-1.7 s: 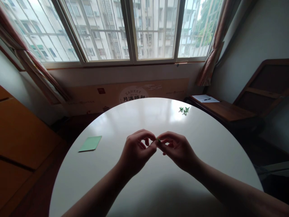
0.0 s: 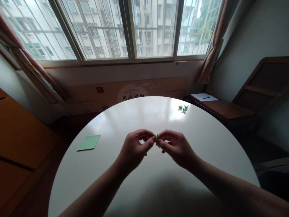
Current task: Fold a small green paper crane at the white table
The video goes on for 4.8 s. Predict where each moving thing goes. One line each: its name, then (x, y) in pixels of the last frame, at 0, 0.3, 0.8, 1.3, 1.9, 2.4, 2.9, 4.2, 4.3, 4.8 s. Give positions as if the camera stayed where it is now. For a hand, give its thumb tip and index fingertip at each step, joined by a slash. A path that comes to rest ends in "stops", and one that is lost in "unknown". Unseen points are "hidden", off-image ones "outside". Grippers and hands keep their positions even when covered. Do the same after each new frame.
small green paper crane: (157, 139) (157, 141) (157, 143) (158, 142) (153, 150) (159, 142) (158, 145) (155, 145) (156, 145) (156, 143)
left hand: (156, 138)/(156, 139) (156, 141)/(157, 144) (158, 143)/(156, 145) (159, 144)/(157, 146) (150, 156)/(152, 157) (154, 140)/(153, 138) (153, 144)/(152, 147) (153, 147)/(153, 143) (152, 147)/(153, 143) (153, 146)/(155, 148)
right hand: (154, 144)/(156, 142) (156, 145)/(156, 146) (159, 148)/(158, 150) (158, 147)/(157, 149) (157, 157)/(155, 158) (157, 142)/(159, 143) (157, 144)/(157, 147) (155, 144)/(156, 148) (155, 145)/(156, 148) (155, 148)/(156, 147)

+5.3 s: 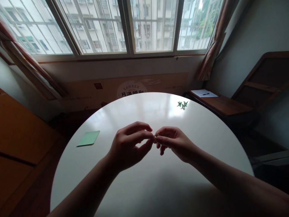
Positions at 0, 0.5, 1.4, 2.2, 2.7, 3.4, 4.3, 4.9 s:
small green paper crane: (155, 137) (156, 135) (159, 129) (157, 136) (156, 136) (155, 135) (156, 139) (158, 138)
left hand: (152, 139)/(155, 141) (155, 138)/(157, 141) (156, 133)/(156, 133) (154, 132)/(155, 135) (153, 131)/(153, 132) (150, 136)/(152, 135) (152, 138)/(152, 138) (151, 140)/(154, 143)
right hand: (155, 141)/(155, 140) (157, 138)/(156, 137) (159, 130)/(159, 131) (158, 128)/(155, 135) (156, 135)/(157, 136) (155, 140)/(159, 133) (155, 141)/(152, 130) (155, 142)/(155, 142)

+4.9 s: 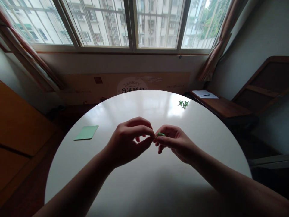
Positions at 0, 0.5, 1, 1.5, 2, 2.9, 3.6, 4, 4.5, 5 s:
small green paper crane: (159, 135) (160, 135) (161, 135) (166, 129) (160, 127) (160, 139) (156, 135) (158, 135) (152, 130) (153, 134)
left hand: (152, 137)/(155, 141) (154, 137)/(157, 140) (155, 137)/(159, 139) (157, 136)/(159, 139) (156, 130)/(156, 130) (150, 125)/(150, 127) (154, 134)/(154, 134) (157, 135)/(156, 136) (151, 129)/(151, 131) (151, 134)/(152, 135)
right hand: (156, 140)/(156, 139) (156, 139)/(156, 139) (158, 138)/(158, 137) (162, 132)/(163, 136) (159, 128)/(158, 123) (156, 131)/(157, 125) (161, 123)/(156, 117) (160, 123)/(156, 115) (155, 129)/(153, 127) (154, 134)/(153, 134)

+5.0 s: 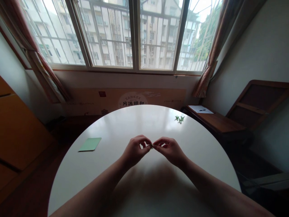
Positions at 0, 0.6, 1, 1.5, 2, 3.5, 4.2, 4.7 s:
left hand: (150, 147)/(152, 147) (150, 146)/(150, 145) (150, 146)/(152, 147) (153, 144)/(153, 144) (157, 145)/(156, 145) stops
right hand: (153, 146)/(153, 146) (157, 145)/(156, 144) (155, 147)/(155, 146) (157, 144)/(157, 145) (156, 145)/(156, 144) (155, 142)/(157, 144) (157, 140)/(157, 143) (157, 140)/(157, 142)

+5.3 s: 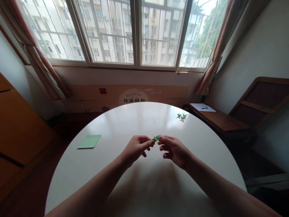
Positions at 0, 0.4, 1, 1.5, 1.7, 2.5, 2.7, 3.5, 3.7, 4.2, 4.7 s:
small green paper crane: (156, 139) (153, 137) (166, 126) (188, 118) (195, 117) (189, 118) stops
left hand: (156, 142)/(154, 147) (154, 140)/(152, 146) (142, 130)/(143, 137) (142, 132)/(143, 135) (143, 132)/(144, 134) (145, 133)/(145, 135) (145, 133)/(145, 135) (139, 132)/(140, 130) (139, 134)/(138, 129) (145, 137)/(140, 129) (144, 137)/(140, 129)
right hand: (159, 137)/(157, 140) (154, 143)/(155, 141) (169, 127)/(168, 129) (190, 117)/(190, 117) (194, 116)/(194, 116) unknown

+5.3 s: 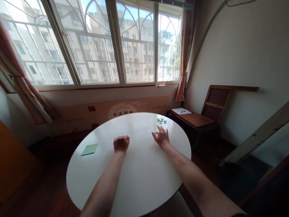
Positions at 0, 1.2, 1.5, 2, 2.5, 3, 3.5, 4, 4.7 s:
bunch of green paper cranes: (160, 121) (160, 121) (160, 121) (160, 121) (160, 121) (158, 121) (159, 121) (159, 120) (139, 145)
left hand: (129, 139)/(125, 139) (127, 139)/(125, 137) (128, 139)/(126, 138) (129, 141)/(127, 140) (126, 140)/(128, 141) (124, 142)/(128, 141) (124, 142)/(127, 140) (125, 140)/(128, 139) (138, 140)/(141, 137)
right hand: (153, 136)/(155, 132) (156, 139)/(157, 136) (156, 139)/(157, 137) (156, 139)/(157, 136) (160, 127)/(162, 124) (157, 121)/(159, 117) (157, 121)/(158, 120) (156, 120)/(156, 119) (134, 148)/(137, 145)

